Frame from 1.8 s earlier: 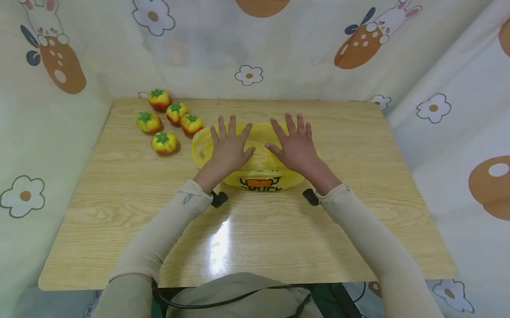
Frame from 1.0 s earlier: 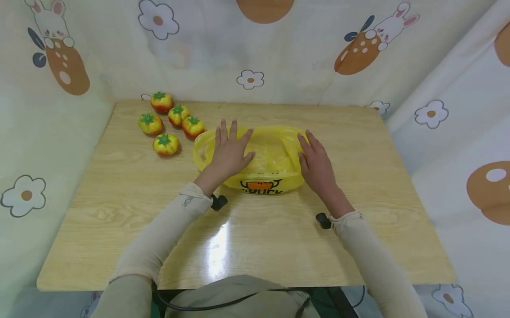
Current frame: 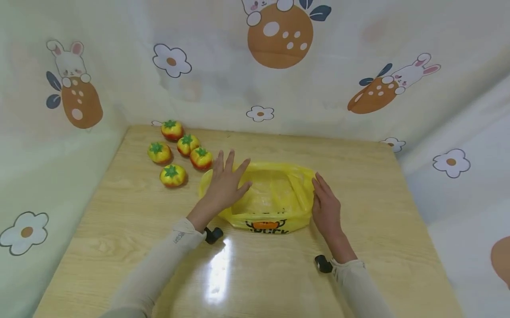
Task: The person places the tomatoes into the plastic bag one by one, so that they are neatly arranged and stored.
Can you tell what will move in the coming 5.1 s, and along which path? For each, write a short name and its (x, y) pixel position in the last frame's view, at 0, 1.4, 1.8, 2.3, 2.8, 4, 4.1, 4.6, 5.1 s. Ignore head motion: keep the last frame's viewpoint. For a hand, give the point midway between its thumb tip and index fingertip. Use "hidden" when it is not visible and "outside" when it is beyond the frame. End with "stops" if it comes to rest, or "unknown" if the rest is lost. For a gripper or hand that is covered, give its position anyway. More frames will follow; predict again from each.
yellow-red tomato: (174, 177) (174, 177) (174, 177) (178, 176) (181, 169) (230, 174) (234, 177) (237, 185) (233, 179)
left hand: (258, 172) (195, 165) (187, 172) (191, 172) (194, 167) (244, 175) (249, 179) (253, 184) (248, 175)
right hand: (321, 184) (333, 176) (331, 175) (331, 177) (331, 176) (329, 177) stops

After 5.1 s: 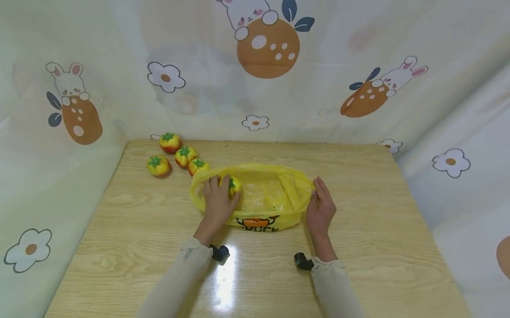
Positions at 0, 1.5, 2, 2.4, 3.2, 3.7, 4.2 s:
yellow-red tomato: (199, 168) (199, 168) (199, 168) (199, 168) (193, 159) (196, 151) (209, 150)
left hand: (244, 183) (213, 179) (197, 167) (213, 166) (206, 157) (207, 151) (221, 149)
right hand: (322, 184) (322, 188) (317, 191) stops

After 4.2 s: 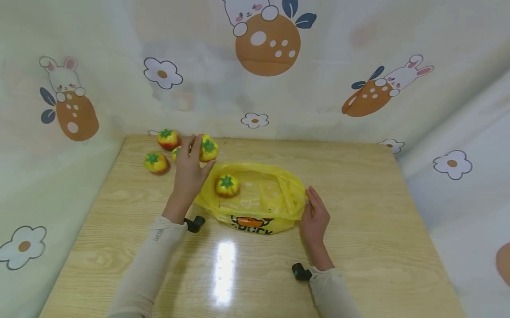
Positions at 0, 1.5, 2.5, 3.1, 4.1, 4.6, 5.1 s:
yellow-red tomato: (206, 148) (254, 186) (249, 185) stops
left hand: (218, 148) (264, 185) (260, 185) (250, 177) (187, 165) (170, 158) (169, 157)

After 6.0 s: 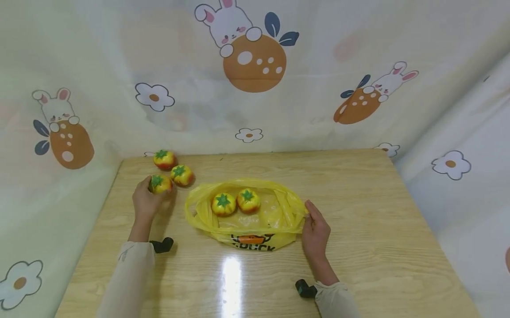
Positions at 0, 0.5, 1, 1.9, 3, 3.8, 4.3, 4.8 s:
yellow-red tomato: (161, 185) (159, 176) (167, 175) (188, 175) (229, 179) (264, 193) (267, 198) (268, 198)
left hand: (171, 182) (171, 175) (178, 172) (198, 173) (238, 177) (272, 190) (277, 195) (278, 195)

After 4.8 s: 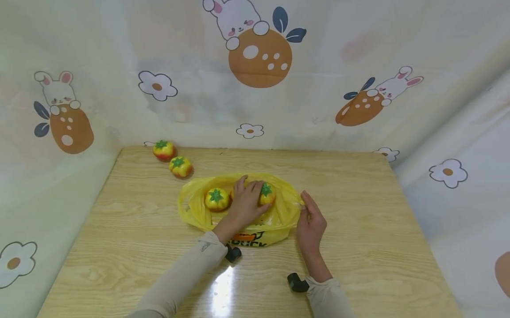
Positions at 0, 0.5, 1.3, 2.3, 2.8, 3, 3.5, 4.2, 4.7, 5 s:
left hand: (275, 192) (274, 195) (267, 189) (263, 182) (218, 159) (195, 155) (181, 160) (190, 162) (194, 163) (197, 167)

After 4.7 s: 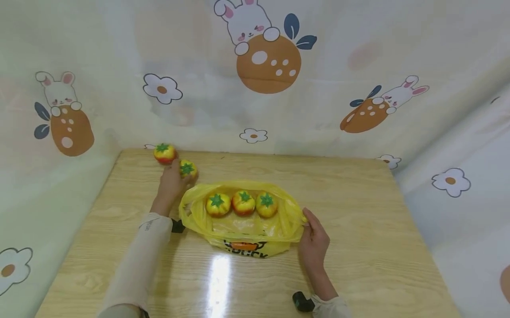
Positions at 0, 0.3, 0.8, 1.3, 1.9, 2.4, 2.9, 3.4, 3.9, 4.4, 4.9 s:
yellow-red tomato: (187, 171) (192, 171) (199, 172) (186, 177) (177, 172) (167, 169) (174, 167) (182, 169) (199, 176) (204, 186) (217, 206)
left hand: (196, 167) (199, 171) (207, 171) (195, 174) (186, 169) (178, 167) (184, 164) (192, 165) (208, 171) (213, 180) (226, 195)

